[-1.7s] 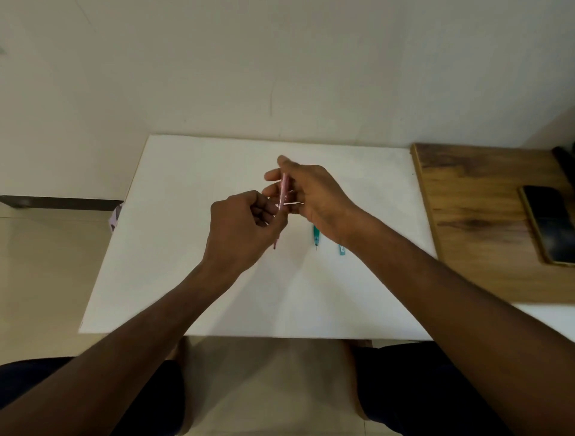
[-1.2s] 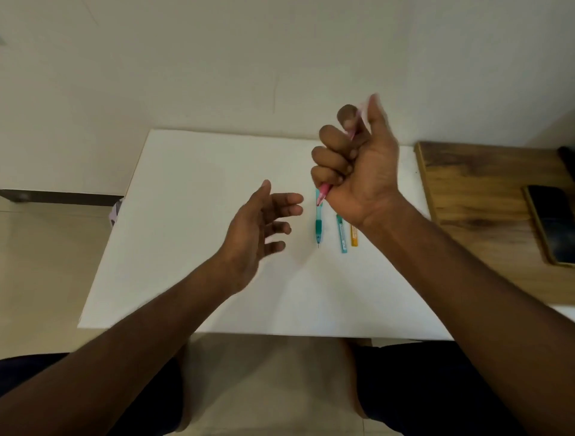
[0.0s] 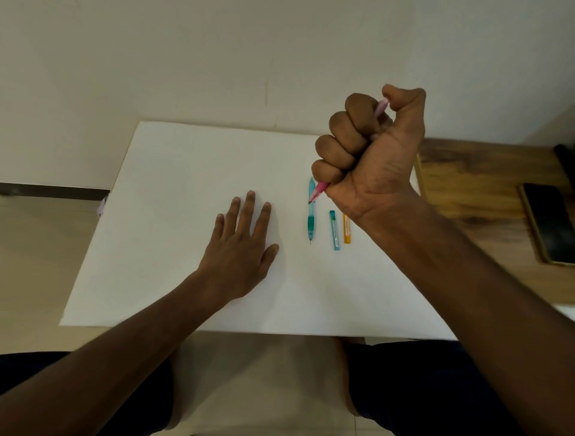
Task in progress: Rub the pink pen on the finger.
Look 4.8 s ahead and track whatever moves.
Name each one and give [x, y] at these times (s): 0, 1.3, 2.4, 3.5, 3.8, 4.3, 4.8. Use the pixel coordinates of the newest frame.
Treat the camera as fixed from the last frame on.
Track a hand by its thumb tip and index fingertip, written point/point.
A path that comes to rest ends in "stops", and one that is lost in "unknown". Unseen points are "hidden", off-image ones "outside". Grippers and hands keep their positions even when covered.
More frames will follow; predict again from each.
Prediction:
pink pen: [349, 150] [334, 168] [334, 165] [338, 162] [338, 163] [336, 165] [341, 162]
right hand: [373, 94]/[372, 137] [352, 107]/[357, 152] [337, 107]/[349, 158] [352, 104]/[354, 152] [353, 107]/[356, 151] [342, 103]/[353, 157] [349, 105]/[359, 153]

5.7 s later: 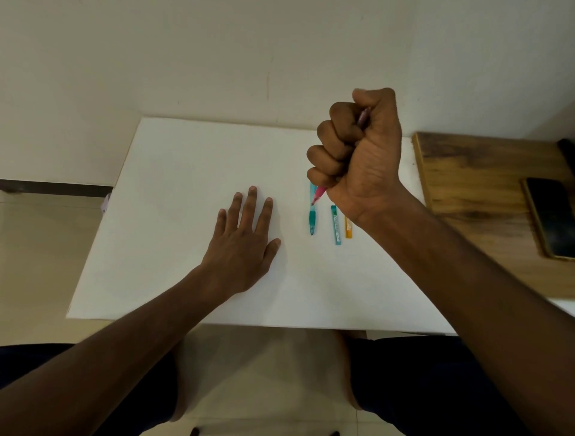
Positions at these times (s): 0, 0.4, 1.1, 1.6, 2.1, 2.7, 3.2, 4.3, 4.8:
pink pen: [341, 156] [341, 157] [347, 154] [348, 153] [347, 155] [345, 152] [342, 156] [335, 164] [302, 189]
left hand: [279, 238]/[268, 194] [280, 238]/[268, 195] [280, 238]/[268, 195] [279, 239]/[267, 195] [279, 239]/[268, 195] [280, 238]/[268, 195] [280, 238]/[268, 196] [287, 170]/[289, 156] [299, 155]/[299, 159]
right hand: [350, 99]/[362, 143] [350, 102]/[361, 144] [357, 96]/[365, 142] [359, 96]/[369, 141] [360, 95]/[365, 142] [362, 97]/[364, 140] [356, 101]/[363, 142] [345, 113]/[346, 152] [314, 119]/[273, 183]

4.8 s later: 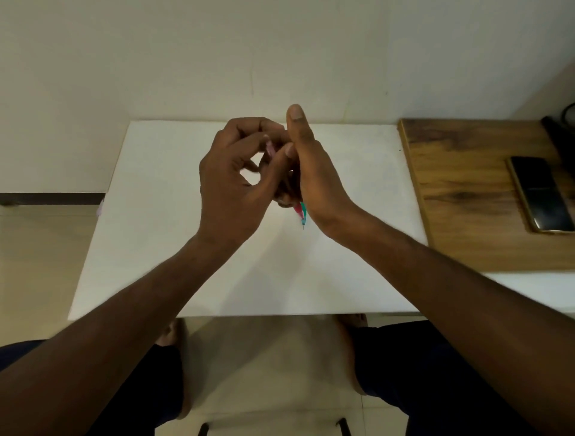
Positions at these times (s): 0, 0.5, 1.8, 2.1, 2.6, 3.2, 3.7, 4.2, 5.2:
pink pen: [285, 177] [239, 170] [247, 171] [247, 169] [245, 171] [245, 169] [253, 176] [253, 179] [235, 166]
left hand: [280, 144]/[281, 148] [200, 114]/[224, 159] [225, 112]/[226, 163] [226, 109]/[228, 163] [223, 110]/[221, 159] [229, 111]/[226, 161] [238, 117]/[235, 171] [237, 122]/[235, 172] [222, 106]/[216, 158]
right hand: [290, 107]/[257, 173] [282, 208]/[279, 205] [275, 252]/[261, 205] [274, 249]/[261, 205] [275, 249]/[261, 205] [275, 248]/[261, 206] [273, 248]/[262, 208] [272, 247]/[266, 213] [273, 246]/[257, 207]

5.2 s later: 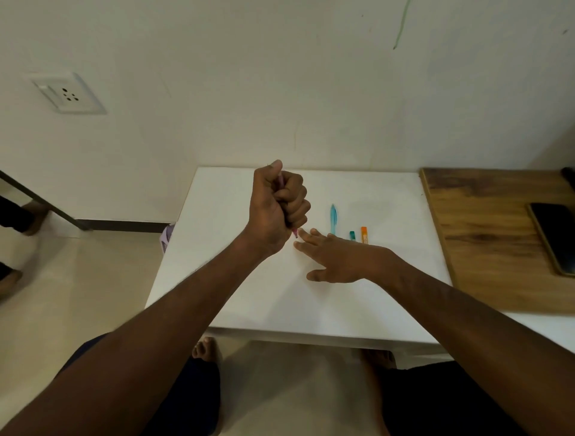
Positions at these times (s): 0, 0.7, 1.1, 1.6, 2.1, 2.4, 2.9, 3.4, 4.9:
pink pen: [288, 205] [275, 203] [274, 198] [277, 198] [277, 196] [272, 192] [273, 191] [276, 195] [278, 196]
left hand: [283, 165]/[276, 199] [265, 161]/[261, 196] [262, 153]/[261, 193] [266, 153]/[263, 193] [260, 151]/[263, 190] [255, 151]/[255, 185] [256, 151]/[256, 185] [261, 154]/[260, 185] [264, 157]/[263, 189]

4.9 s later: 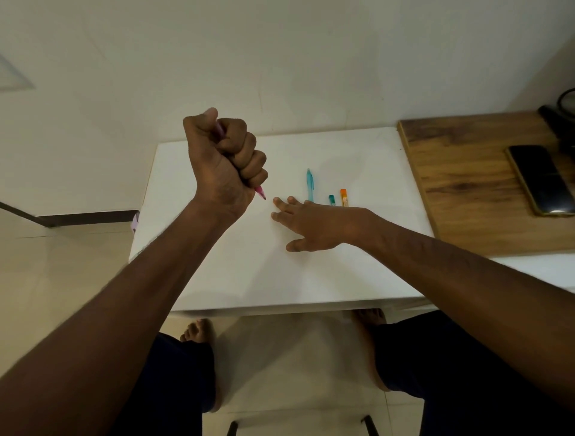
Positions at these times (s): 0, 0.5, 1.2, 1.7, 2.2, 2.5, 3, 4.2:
pink pen: [241, 161] [245, 164] [246, 164] [246, 166] [245, 163] [246, 164] [246, 166] [263, 150]
left hand: [219, 116]/[221, 154] [226, 116]/[226, 156] [226, 114]/[227, 157] [233, 116]/[229, 158] [225, 108]/[227, 160] [230, 113]/[226, 161] [232, 119]/[226, 159] [255, 115]/[277, 110]
right hand: [288, 244]/[273, 209] [288, 244]/[273, 209] [288, 244]/[274, 209] [288, 244]/[273, 209] [288, 244]/[273, 209] [288, 245]/[273, 210] [288, 244]/[273, 209] [272, 145]/[264, 143]

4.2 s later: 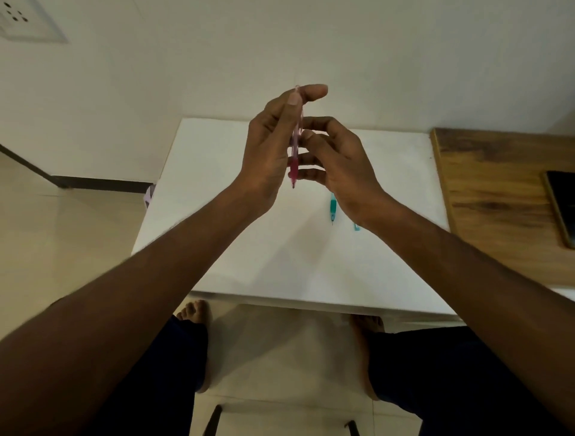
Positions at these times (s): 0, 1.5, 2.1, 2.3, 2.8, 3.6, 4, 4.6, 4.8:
pink pen: [296, 138] [384, 78] [389, 74] [395, 76] [404, 72] [409, 77] [396, 85] [391, 93] [386, 97]
left hand: [296, 98]/[318, 97] [265, 135]/[337, 141] [274, 129]/[344, 144] [278, 129]/[347, 146] [282, 127]/[352, 143] [320, 140]/[353, 141] [334, 142]/[344, 146] [334, 148]/[341, 153] [336, 152]/[344, 159]
right hand: [307, 133]/[298, 130] [426, 11]/[408, 63] outside/[417, 56] outside/[419, 60] outside/[430, 56] outside/[438, 59] [444, 8]/[421, 69] [422, 19]/[415, 74] [416, 26]/[412, 76]

